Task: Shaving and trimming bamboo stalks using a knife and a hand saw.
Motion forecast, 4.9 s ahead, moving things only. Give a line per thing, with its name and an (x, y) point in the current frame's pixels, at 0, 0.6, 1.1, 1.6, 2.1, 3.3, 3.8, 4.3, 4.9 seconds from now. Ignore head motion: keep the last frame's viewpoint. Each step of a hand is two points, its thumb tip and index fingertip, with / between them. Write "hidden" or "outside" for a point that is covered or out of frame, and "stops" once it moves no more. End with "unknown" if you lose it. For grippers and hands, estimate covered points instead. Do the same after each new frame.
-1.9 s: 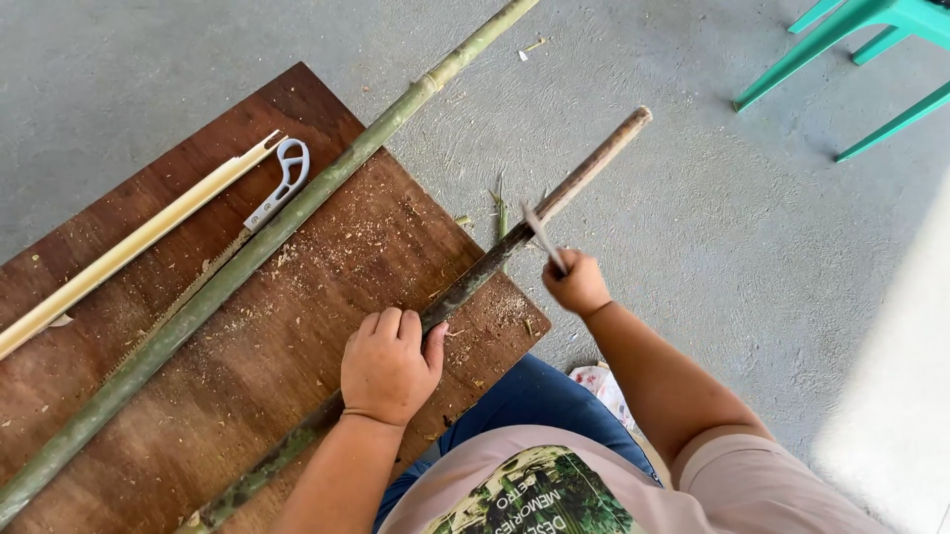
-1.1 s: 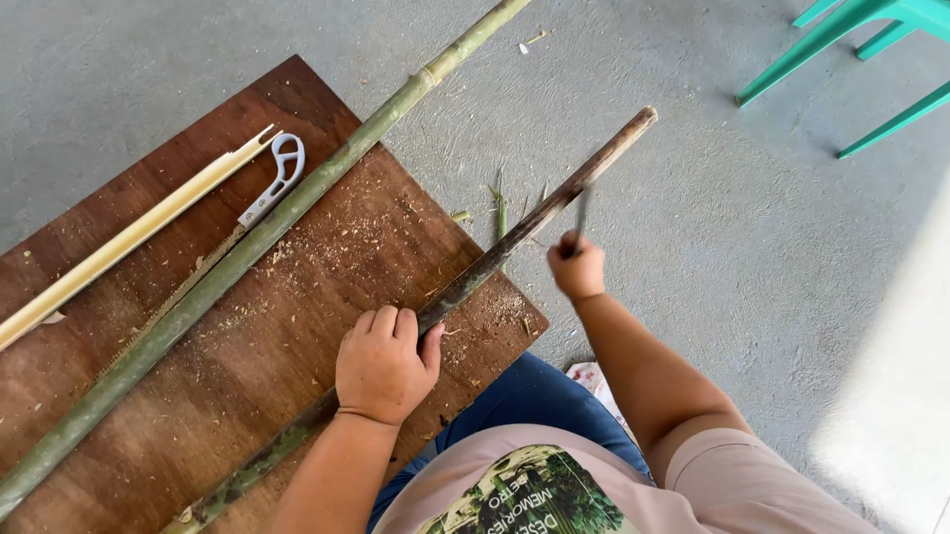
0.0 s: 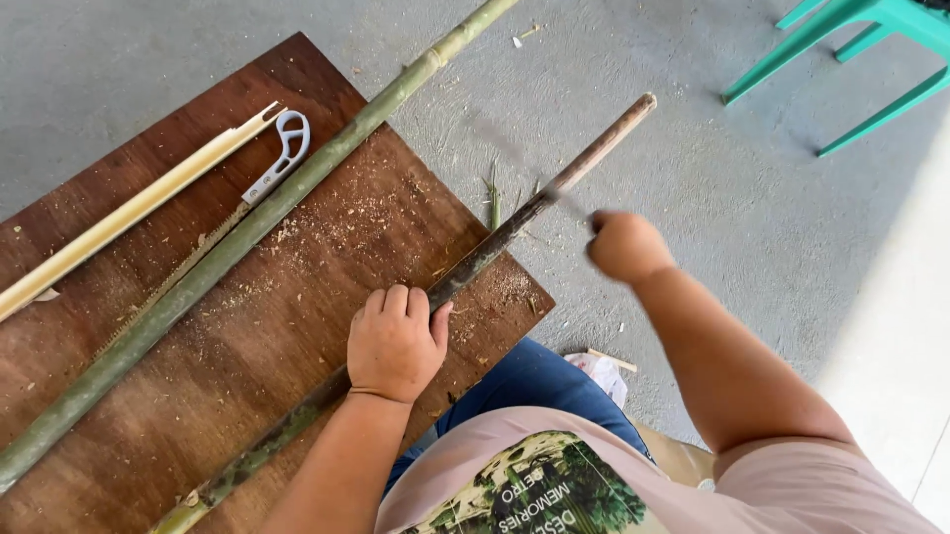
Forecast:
long knife with dark handle: (546, 187) (574, 155) (587, 147) (705, 127) (648, 135) (678, 123) (655, 141) (572, 162) (651, 144)
right hand: (592, 244)/(593, 233) (602, 218)/(603, 207) (628, 202)/(632, 190) (676, 188)/(687, 183) (613, 196)/(619, 194) (634, 190)/(644, 188) (616, 210)/(623, 209) (594, 217)/(600, 212) (617, 205)/(628, 204)

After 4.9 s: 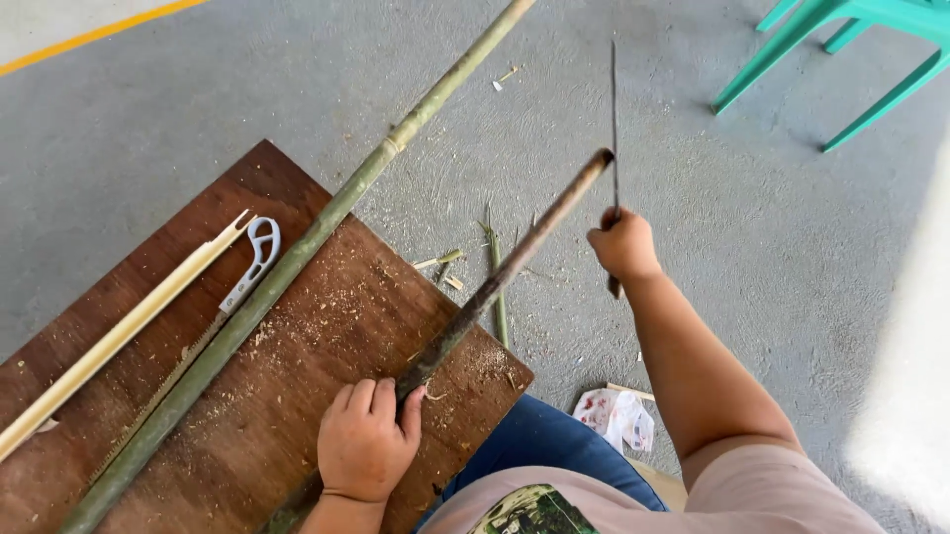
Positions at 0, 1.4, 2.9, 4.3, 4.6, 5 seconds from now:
long knife with dark handle: (616, 166) (523, 248) (524, 238) (551, 195) (514, 227) (528, 207)
bamboo stalk with dark mottled side: (414, 377) (390, 390) (375, 384) (376, 394) stops
left hand: (420, 387)/(392, 383) (417, 384)/(391, 387) (336, 461)/(304, 466) (349, 454)/(304, 474) stops
right hand: (595, 231)/(606, 227) (574, 292)/(581, 284) (561, 288)/(582, 289) (584, 244)/(582, 234) (576, 252)/(573, 241) (584, 251)/(581, 241)

